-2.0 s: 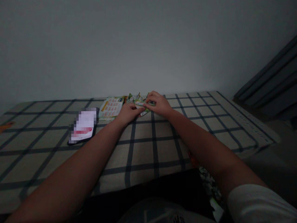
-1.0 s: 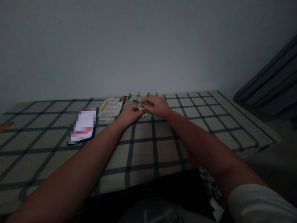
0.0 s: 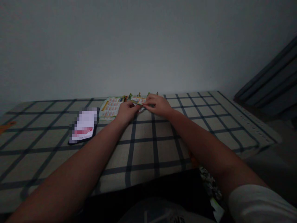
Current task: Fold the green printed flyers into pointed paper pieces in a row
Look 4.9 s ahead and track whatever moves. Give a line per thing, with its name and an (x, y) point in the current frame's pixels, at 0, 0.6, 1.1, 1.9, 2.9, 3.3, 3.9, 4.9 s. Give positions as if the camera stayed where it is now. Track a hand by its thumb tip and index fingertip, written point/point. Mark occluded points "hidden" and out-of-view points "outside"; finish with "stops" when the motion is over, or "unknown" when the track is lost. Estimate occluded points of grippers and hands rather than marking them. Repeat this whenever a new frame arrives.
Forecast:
folded green printed flyer: (139, 102) (139, 99) (140, 99) (140, 99) (141, 99) (142, 98) stops
left hand: (142, 105)/(141, 106) (140, 100)/(139, 105) (142, 99)/(141, 100) (135, 94)/(137, 101) unknown
right hand: (144, 106)/(142, 106) (144, 104)/(141, 101) (144, 100)/(149, 105) (145, 101)/(146, 104) (148, 97)/(148, 100) (150, 98)/(148, 96) (151, 98)/(150, 96) (148, 95)/(151, 99)

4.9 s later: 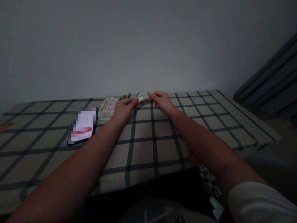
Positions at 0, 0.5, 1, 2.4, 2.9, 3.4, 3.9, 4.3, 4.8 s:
folded green printed flyer: (143, 97) (144, 98) (141, 105) stops
left hand: (139, 99)/(140, 100) (140, 101)/(139, 97) (145, 105)/(143, 108) (144, 106)/(141, 107) (146, 106)/(142, 107) (144, 103)/(142, 105) (144, 104)/(141, 109) (144, 104)/(141, 108) (143, 104)/(137, 110)
right hand: (148, 94)/(150, 99) (148, 95)/(148, 96) (145, 100)/(145, 101) (143, 103)/(145, 107) (142, 104)/(143, 107) (143, 104)/(144, 106) (143, 104)/(144, 106) (142, 104)/(143, 107) (141, 107)/(143, 109)

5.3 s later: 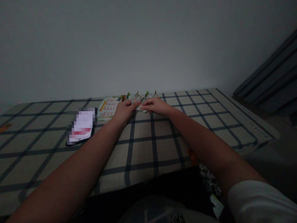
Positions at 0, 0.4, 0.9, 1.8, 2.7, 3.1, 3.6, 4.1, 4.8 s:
left hand: (142, 102)/(138, 108) (140, 98)/(138, 102) (143, 102)/(140, 105) (139, 98)/(134, 105) (138, 98)/(135, 105) (135, 96)/(133, 100) (131, 93)/(130, 101) (139, 100)/(133, 107) (140, 98)/(137, 108)

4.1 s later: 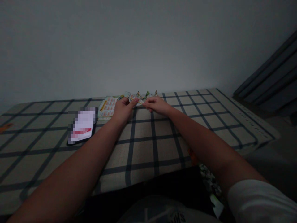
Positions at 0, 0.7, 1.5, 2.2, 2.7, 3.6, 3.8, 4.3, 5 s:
left hand: (139, 100)/(134, 107) (140, 98)/(137, 108) (143, 102)/(142, 100) (144, 103)/(144, 100) (139, 106)/(141, 97) (140, 100)/(139, 101) (141, 101)/(140, 102) (140, 99)/(139, 101) (143, 101)/(141, 104)
right hand: (142, 104)/(145, 108) (142, 104)/(146, 107) (141, 106)/(145, 103) (141, 106)/(144, 103) (145, 103)/(142, 100) (144, 101)/(141, 99) (142, 103)/(145, 104) (141, 108)/(143, 108) (143, 101)/(145, 102)

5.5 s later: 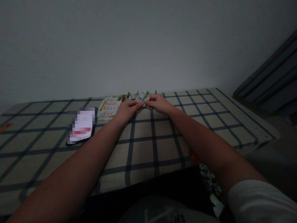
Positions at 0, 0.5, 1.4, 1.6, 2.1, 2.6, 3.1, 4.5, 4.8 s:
left hand: (144, 104)/(143, 107) (145, 104)/(142, 107) (145, 105)/(142, 106) (144, 104)/(141, 105) (144, 102)/(142, 104) (142, 100)/(140, 102) (141, 100)/(140, 102) (138, 96)/(138, 101) (140, 97)/(139, 102)
right hand: (143, 102)/(146, 105) (143, 102)/(146, 104) (142, 105)/(143, 103) (143, 101)/(144, 99) (143, 103)/(145, 105) (146, 101)/(149, 104) (145, 103)/(147, 104) (145, 100)/(143, 99) (145, 101)/(144, 100)

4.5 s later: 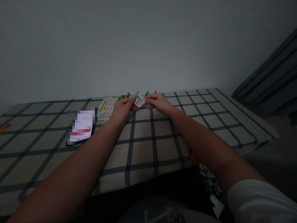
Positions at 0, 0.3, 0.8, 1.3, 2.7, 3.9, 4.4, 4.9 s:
left hand: (138, 96)/(138, 101) (139, 98)/(139, 102) (145, 104)/(141, 108) (145, 105)/(142, 105) (139, 98)/(141, 98) (139, 98)/(139, 99) (138, 100)/(139, 100) (141, 101)/(141, 103)

